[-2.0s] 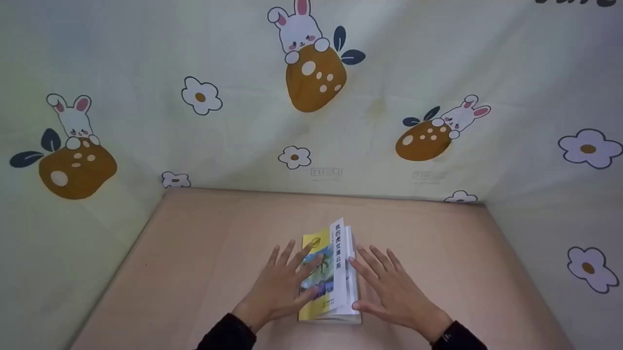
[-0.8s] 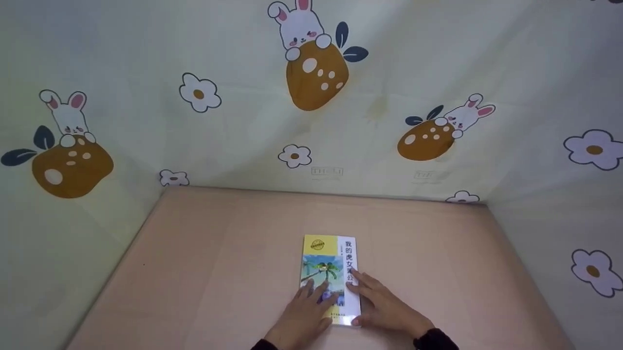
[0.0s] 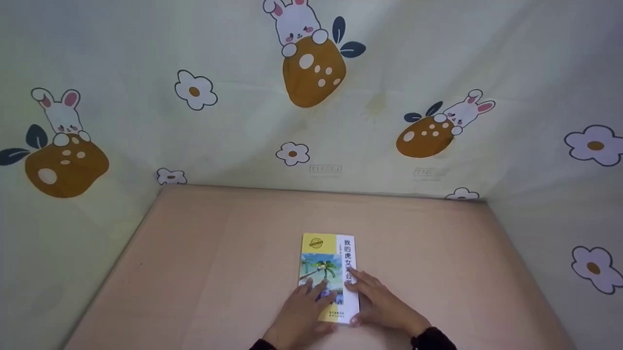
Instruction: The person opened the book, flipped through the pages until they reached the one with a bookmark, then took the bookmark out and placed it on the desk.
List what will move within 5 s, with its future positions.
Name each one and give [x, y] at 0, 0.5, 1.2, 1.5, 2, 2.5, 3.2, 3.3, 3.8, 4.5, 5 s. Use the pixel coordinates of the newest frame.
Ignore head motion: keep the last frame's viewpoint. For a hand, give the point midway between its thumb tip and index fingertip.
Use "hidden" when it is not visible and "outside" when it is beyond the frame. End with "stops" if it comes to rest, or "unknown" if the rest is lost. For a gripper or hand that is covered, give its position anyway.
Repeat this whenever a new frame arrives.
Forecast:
paperback book with a yellow illustrated cover: [328, 277] [329, 277] [329, 278] [330, 277] [329, 277] [327, 275] [308, 274] stops
left hand: [333, 313] [333, 311] [332, 302] [325, 296] [319, 286] [292, 272] [307, 299] [307, 299] [322, 303] [329, 311] [330, 308]
right hand: [344, 305] [343, 302] [343, 294] [350, 280] [347, 290] [344, 293] unknown

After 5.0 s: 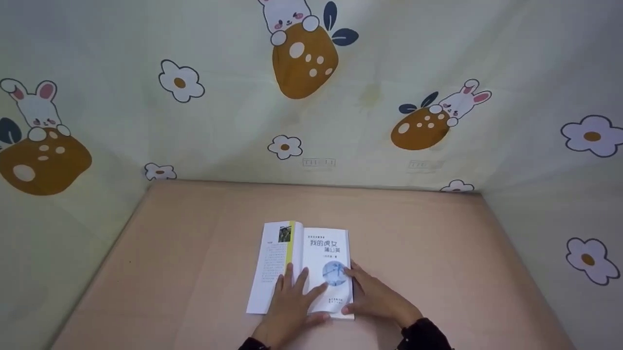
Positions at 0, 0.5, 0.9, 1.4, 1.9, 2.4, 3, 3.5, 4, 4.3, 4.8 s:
left hand: [324, 304] [320, 301] [310, 291] [301, 281] [289, 287] [270, 286] [282, 282] [290, 284] [303, 288] [315, 292] [320, 300]

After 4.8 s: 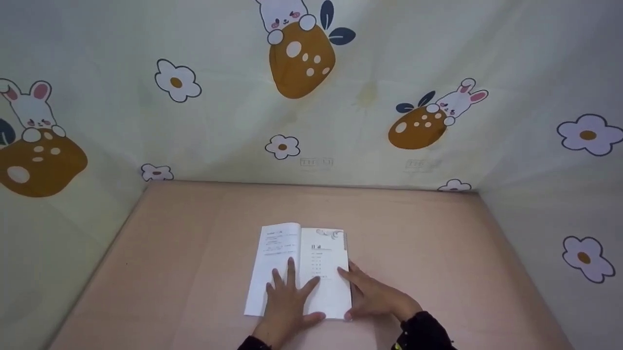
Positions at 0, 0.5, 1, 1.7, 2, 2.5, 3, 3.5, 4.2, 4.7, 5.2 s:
left hand: [318, 300] [318, 300] [319, 302] [309, 291] [297, 283] [271, 289] [267, 278] [292, 296] [305, 297] [312, 300] [317, 304]

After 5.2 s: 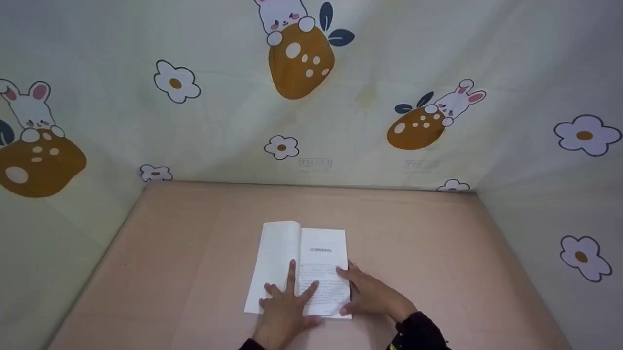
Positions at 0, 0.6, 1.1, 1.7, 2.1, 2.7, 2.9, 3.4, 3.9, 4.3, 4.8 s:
left hand: [316, 304] [313, 299] [310, 299] [303, 286] [277, 287] [274, 280] [279, 285] [269, 288] [293, 294] [294, 294] [304, 298]

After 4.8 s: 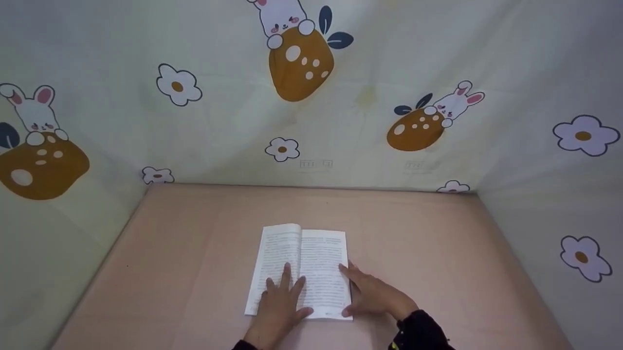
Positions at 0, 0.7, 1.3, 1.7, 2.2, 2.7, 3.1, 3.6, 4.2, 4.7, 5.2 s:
left hand: [305, 298] [310, 302] [314, 306] [311, 298] [305, 292] [282, 286] [276, 289] [279, 280] [265, 286] [287, 289] [302, 289]

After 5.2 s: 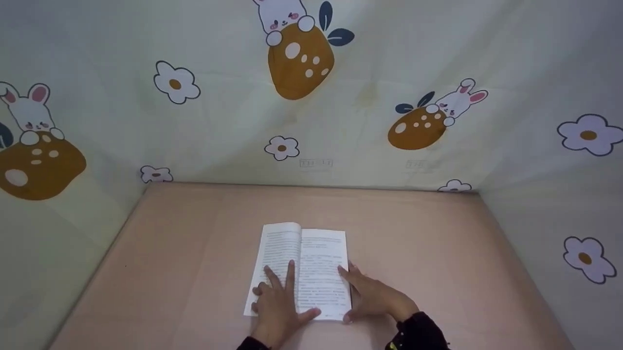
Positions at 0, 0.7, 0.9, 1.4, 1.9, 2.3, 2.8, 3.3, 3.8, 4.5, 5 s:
left hand: [302, 290] [308, 293] [310, 295] [312, 302] [310, 300] [304, 295] [277, 283] [269, 284] [265, 291] [281, 293] [292, 291]
right hand: [337, 295] [336, 294] [337, 294] [335, 291] [335, 280] [334, 275] [332, 286] [333, 287] [332, 288] [335, 292] [336, 294]

